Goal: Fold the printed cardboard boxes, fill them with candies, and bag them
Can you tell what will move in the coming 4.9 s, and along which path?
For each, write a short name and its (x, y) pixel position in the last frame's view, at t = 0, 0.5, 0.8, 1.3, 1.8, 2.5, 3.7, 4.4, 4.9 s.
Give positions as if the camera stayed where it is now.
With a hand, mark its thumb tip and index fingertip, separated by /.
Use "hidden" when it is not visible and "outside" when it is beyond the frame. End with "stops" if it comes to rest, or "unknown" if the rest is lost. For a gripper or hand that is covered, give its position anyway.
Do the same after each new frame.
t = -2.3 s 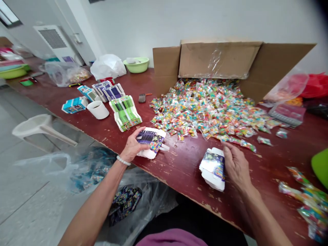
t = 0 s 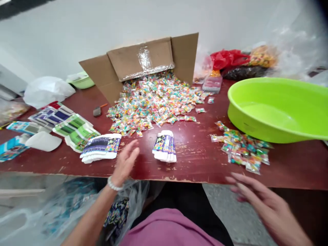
stack of flat purple printed boxes: (165, 146) (155, 145) (129, 147) (134, 151) (130, 151) stops
small purple printed box: hidden hidden hidden (146, 149) (149, 149) (145, 165) (144, 198) (147, 186) (147, 198)
left hand: (138, 147)/(137, 140) (156, 148)/(152, 138) (135, 155)/(129, 143) (145, 162)/(135, 148) (138, 159)/(134, 147) (156, 183)/(158, 168) (156, 217)/(156, 208) (147, 189)/(139, 170) (146, 189)/(150, 180)
right hand: (237, 185)/(233, 174) (153, 145)/(150, 148) (131, 150)/(135, 155) (148, 147)/(151, 149) (148, 147)/(150, 150) (134, 179)/(141, 159) (148, 198)/(149, 200) (149, 178)/(152, 166) (147, 181)/(152, 174)

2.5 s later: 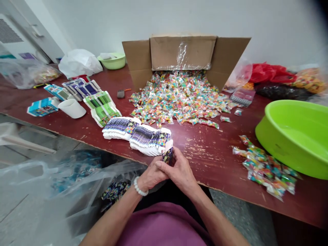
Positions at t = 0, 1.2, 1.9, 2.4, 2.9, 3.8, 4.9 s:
small purple printed box: (168, 154) (165, 183) (167, 173) (167, 184) (162, 187) (164, 188) (157, 181)
clear packet of colorful candies: hidden hidden hidden hidden (214, 127) (214, 127) (171, 165)
left hand: (177, 173)/(179, 160) (176, 204)/(174, 196) (167, 176)/(159, 157) (167, 176)/(170, 169) (160, 165)/(174, 169) (161, 166)/(170, 164) (161, 181)/(163, 177)
right hand: (156, 164)/(163, 147) (169, 185)/(170, 186) (172, 166)/(173, 157) (171, 169)/(173, 164) (170, 173)/(168, 177) (167, 177)/(164, 179) (174, 166)/(167, 162)

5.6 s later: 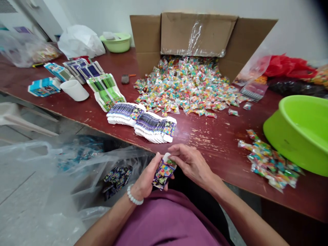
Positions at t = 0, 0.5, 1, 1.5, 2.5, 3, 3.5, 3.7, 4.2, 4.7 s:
clear packet of colorful candies: (171, 162) (175, 155) (175, 159) hidden hidden hidden hidden hidden hidden hidden
left hand: (160, 154)/(174, 163) (160, 154)/(172, 167) (164, 155)/(175, 168) (162, 154)/(176, 167) (164, 156)/(172, 159) (163, 155)/(172, 157) (164, 156)/(172, 155) (164, 155)/(173, 157) (162, 152)/(178, 157) (165, 156)/(174, 154)
right hand: (172, 157)/(169, 153) (176, 148)/(177, 141) (175, 151)/(178, 145) (175, 151)/(174, 151) (175, 165)/(175, 162) (174, 163)/(167, 161) (172, 164)/(173, 168) (172, 163)/(172, 153) (168, 166)/(168, 167) (165, 171)/(163, 168)

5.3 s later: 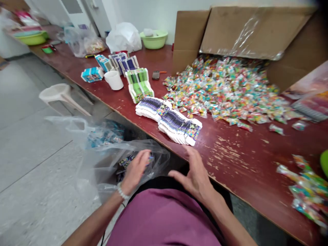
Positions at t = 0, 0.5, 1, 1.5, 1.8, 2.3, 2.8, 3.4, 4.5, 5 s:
small purple printed box: (192, 131) (194, 129) (200, 132) (215, 142) (226, 164) (218, 162) (217, 163) (216, 175) (205, 174) (203, 175)
left hand: (148, 154)/(152, 153) (186, 143)/(190, 133) (187, 134)/(189, 126) (195, 129)/(196, 125) (233, 181)/(233, 180) (239, 181)/(225, 170) (215, 165)/(201, 140) (207, 164)/(206, 154) (199, 155)/(208, 153) (200, 154)/(208, 160)
right hand: (172, 171)/(183, 145) (190, 134)/(199, 120) (209, 124)/(212, 125) (229, 134)/(230, 135) (232, 145)/(229, 144) (217, 160)/(213, 143) (220, 155)/(224, 144) (220, 160)/(215, 153) (213, 163)/(210, 162) (211, 162)/(215, 152)

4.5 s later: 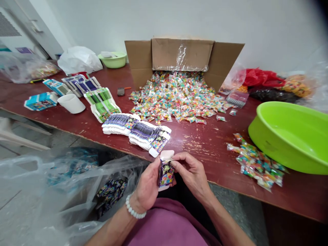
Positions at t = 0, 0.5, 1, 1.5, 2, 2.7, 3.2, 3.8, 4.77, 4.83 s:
small purple printed box: (166, 174) (164, 175) (164, 177) (166, 179) (165, 184) (139, 182) (159, 175) (153, 180) stops
clear packet of colorful candies: (201, 121) (201, 121) (201, 121) (201, 121) (201, 121) (193, 128) (164, 171) hidden hidden hidden
left hand: (162, 159)/(171, 155) (162, 158)/(173, 160) (163, 157)/(173, 157) (164, 159)/(174, 160) (169, 173)/(170, 167) (144, 185)/(147, 180) (161, 186)/(166, 172) (153, 162)/(162, 167) (153, 160)/(166, 161) (154, 161)/(165, 160)
right hand: (173, 162)/(172, 161) (171, 162)/(173, 152) (169, 168)/(169, 168) (170, 165)/(172, 168) (181, 144)/(177, 142) (192, 133)/(197, 133) (167, 174)/(161, 170) (161, 170)/(161, 160) (158, 169)/(159, 173) (158, 171)/(157, 173)

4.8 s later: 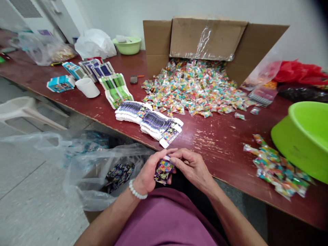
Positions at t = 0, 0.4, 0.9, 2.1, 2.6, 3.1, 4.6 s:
small purple printed box: (171, 135) (171, 135) (170, 135) (169, 157) (169, 161) (170, 168) (176, 161)
left hand: (166, 150)/(177, 151) (159, 152)/(167, 146) (115, 159)/(115, 155) (183, 183)/(183, 166) (181, 181)/(178, 173) (185, 183)/(185, 178) (177, 163)/(167, 144)
right hand: (171, 160)/(169, 162) (161, 167)/(166, 149) (172, 134)/(180, 127) (161, 167)/(164, 152) (176, 161)/(172, 153) (177, 163)/(174, 160) (183, 154)/(183, 145)

